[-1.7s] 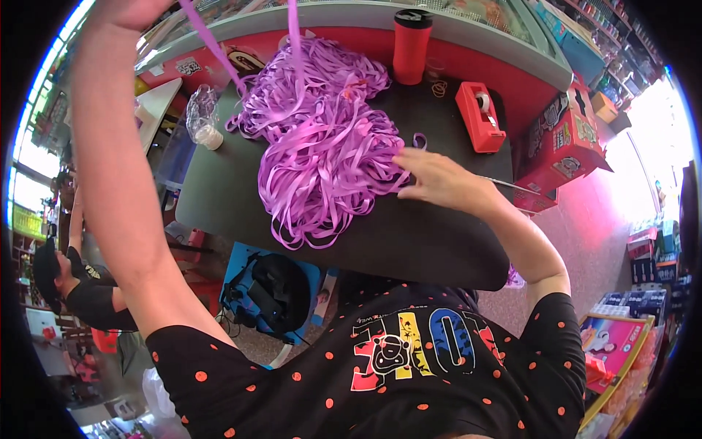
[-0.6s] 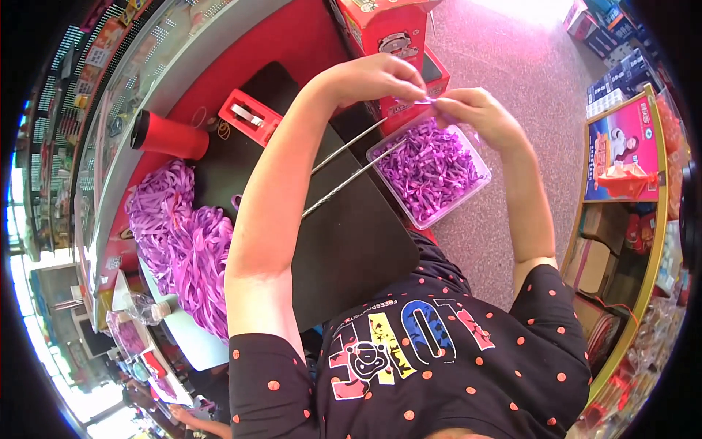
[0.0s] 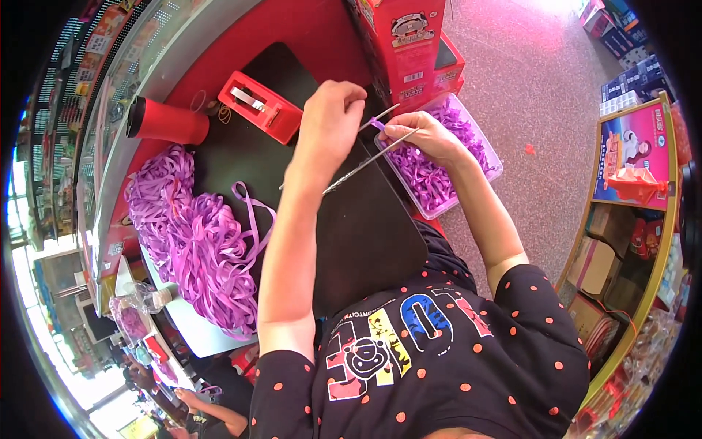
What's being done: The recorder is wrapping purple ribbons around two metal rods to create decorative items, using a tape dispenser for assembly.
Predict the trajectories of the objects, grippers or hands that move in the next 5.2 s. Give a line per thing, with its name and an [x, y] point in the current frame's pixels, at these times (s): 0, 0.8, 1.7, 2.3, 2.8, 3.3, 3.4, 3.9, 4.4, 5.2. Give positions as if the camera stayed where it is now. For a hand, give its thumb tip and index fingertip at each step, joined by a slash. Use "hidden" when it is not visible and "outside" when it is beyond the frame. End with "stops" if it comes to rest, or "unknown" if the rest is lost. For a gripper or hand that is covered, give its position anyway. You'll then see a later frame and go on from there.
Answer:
purple ribbon: [377, 124] [372, 123] [387, 136] [395, 151] [418, 177] [432, 196] [437, 200] [397, 87] [361, 93] [401, 158]
left hand: [362, 101]/[359, 93] [370, 121]/[367, 117] [368, 123]/[364, 120] [369, 119]/[367, 116] [370, 112]/[367, 110] [370, 106]/[369, 104] [370, 106]/[370, 105] [372, 110]/[371, 108] [371, 132]/[371, 119] [365, 130]/[367, 118]
right hand: [387, 129]/[382, 137] [382, 122]/[373, 111] [402, 152]/[399, 146] [420, 185]/[418, 180] [456, 250]/[457, 244] [472, 278]/[476, 274] [474, 282]/[482, 277] [454, 74]/outside [339, 21]/[327, 23] [459, 200]/[447, 191]

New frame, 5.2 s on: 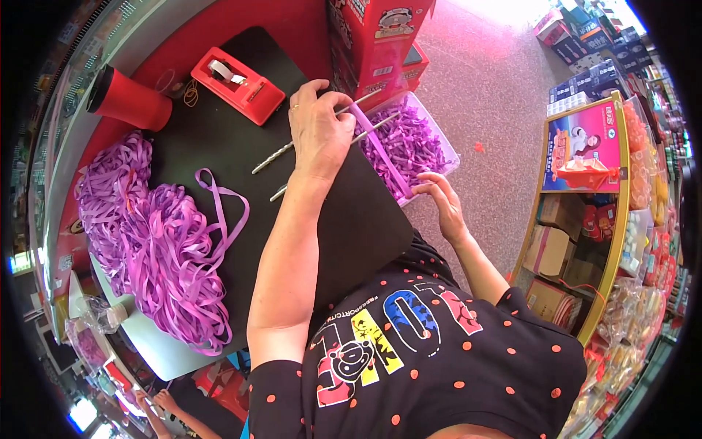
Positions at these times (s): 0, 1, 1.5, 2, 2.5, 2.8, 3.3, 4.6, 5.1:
purple ribbon: [376, 145] [352, 90] [366, 119] stops
piece of clear tape: hidden hidden hidden hidden hidden hidden [250, 69] [344, 104] [398, 140]
left hand: [344, 115]/[347, 103] [347, 114]/[346, 107] [345, 115]/[345, 107] [377, 141]/[381, 130] [353, 131]/[390, 118] [352, 134]/[381, 126] [360, 127]/[387, 122] [371, 128]/[395, 119] [402, 141]/[382, 119]
right hand: [431, 187]/[417, 179] [385, 26]/[347, 24] [389, 108]/[368, 114] [395, 132]/[386, 131] [397, 123]/[387, 120] [312, 51]/[308, 45] [252, 67]/[264, 71] [348, 90]/[350, 94] [409, 143]/[404, 137]

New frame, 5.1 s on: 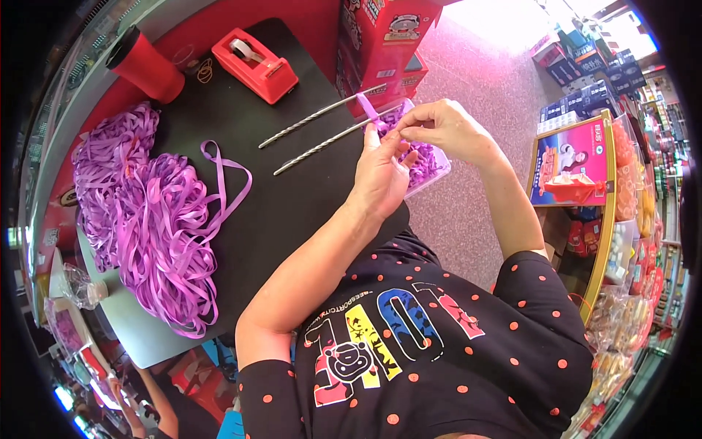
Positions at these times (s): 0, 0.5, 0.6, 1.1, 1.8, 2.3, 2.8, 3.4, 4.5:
piece of clear tape: [396, 132] [395, 132] [400, 123] [394, 116] [367, 108] [366, 109] [368, 119] stops
left hand: [400, 131]/[381, 114] [398, 133]/[371, 119] [401, 134]/[373, 117] [400, 130]/[380, 114] [404, 134]/[380, 115] [408, 145]/[380, 114] [403, 154]/[374, 127] [404, 154]/[381, 121] [398, 157]/[374, 126]
right hand: [407, 133]/[401, 129] [408, 133]/[404, 129] [416, 120]/[411, 112] [404, 107]/[403, 106] [369, 107]/[374, 105] [373, 103]/[376, 100] [362, 115]/[345, 115] [373, 104]/[370, 110] [355, 118]/[355, 125]

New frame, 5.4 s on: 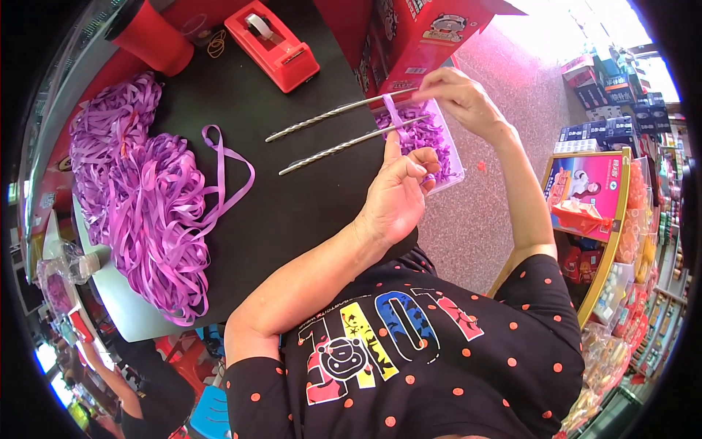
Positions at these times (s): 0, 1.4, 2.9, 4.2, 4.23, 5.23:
purple ribbon: [235, 159] [450, 255] [373, 89] [378, 107] [379, 107] [372, 131]
left hand: [419, 171]/[404, 124] [422, 233]/[422, 218] [352, 55]/[350, 53] [375, 97]/[373, 92] stops
right hand: [429, 106]/[409, 96] [466, 186]/[405, 177] [406, 101]/[394, 104] [383, 107]/[372, 99] [383, 108]/[372, 99] [377, 158]/[376, 153]

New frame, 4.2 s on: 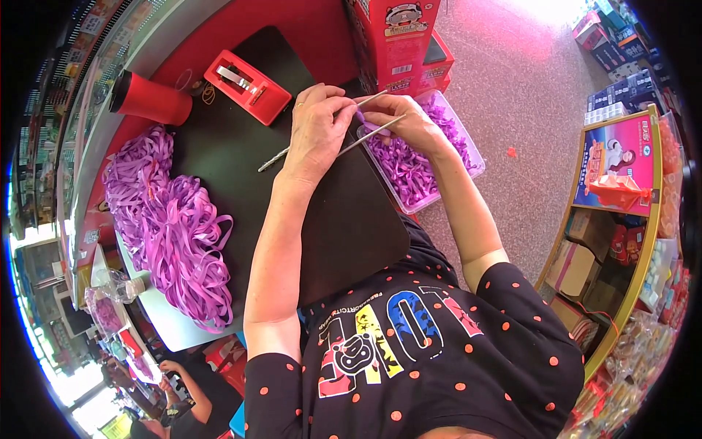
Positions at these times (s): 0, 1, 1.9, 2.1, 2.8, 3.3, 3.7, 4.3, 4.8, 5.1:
purple ribbon: [361, 116] [374, 137] [408, 183] [413, 179] [442, 153] [340, 69] [349, 88] [385, 137] [394, 151] [392, 157]
left hand: [351, 108]/[350, 104] [353, 108]/[350, 101] [353, 96]/[352, 93] [353, 94]/[349, 91] [357, 97]/[356, 94] [353, 118]/[358, 104] [353, 118]/[353, 107] [350, 115]/[354, 104] [352, 112]/[355, 103] unknown
right hand: [365, 116]/[355, 109] [393, 161]/[392, 157] [452, 268]/[457, 264] [454, 264]/[458, 259] [575, 254]/[558, 209] outside [339, 24]/[323, 28] [426, 171]/[421, 163] [444, 205]/[443, 185] [442, 221]/[439, 197]

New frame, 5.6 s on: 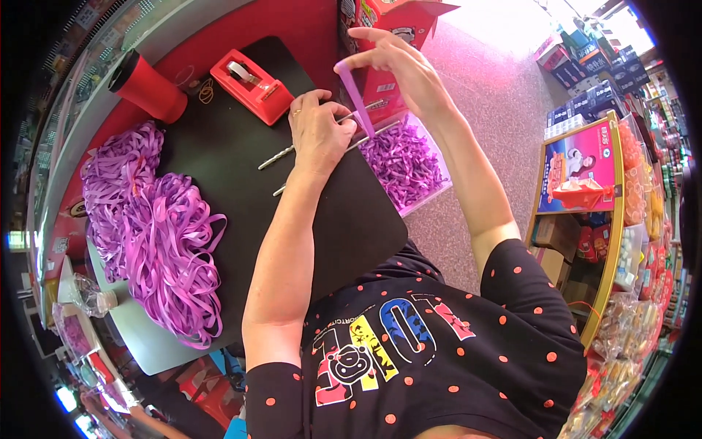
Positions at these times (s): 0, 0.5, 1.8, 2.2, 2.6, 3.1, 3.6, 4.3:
purple ribbon: [356, 101] [366, 124] [367, 125] [369, 120] [371, 120] [368, 120] stops
piece of clear tape: hidden hidden hidden [259, 72] [259, 62] [282, 83] [384, 121] [399, 135]
left hand: [347, 122]/[346, 114] [348, 123]/[348, 115] [349, 138]/[379, 133] [363, 131]/[383, 125] [365, 130]/[382, 124] [366, 130]/[386, 117] [387, 135]/[388, 129] [401, 145]/[385, 127]
right hand: [385, 44]/[359, 29] [383, 115]/[366, 109] [327, 66]/[320, 61] [264, 71]/[275, 76] [265, 62]/[273, 65] [289, 85]/[295, 86] [391, 114]/[387, 114] [413, 131]/[409, 121]

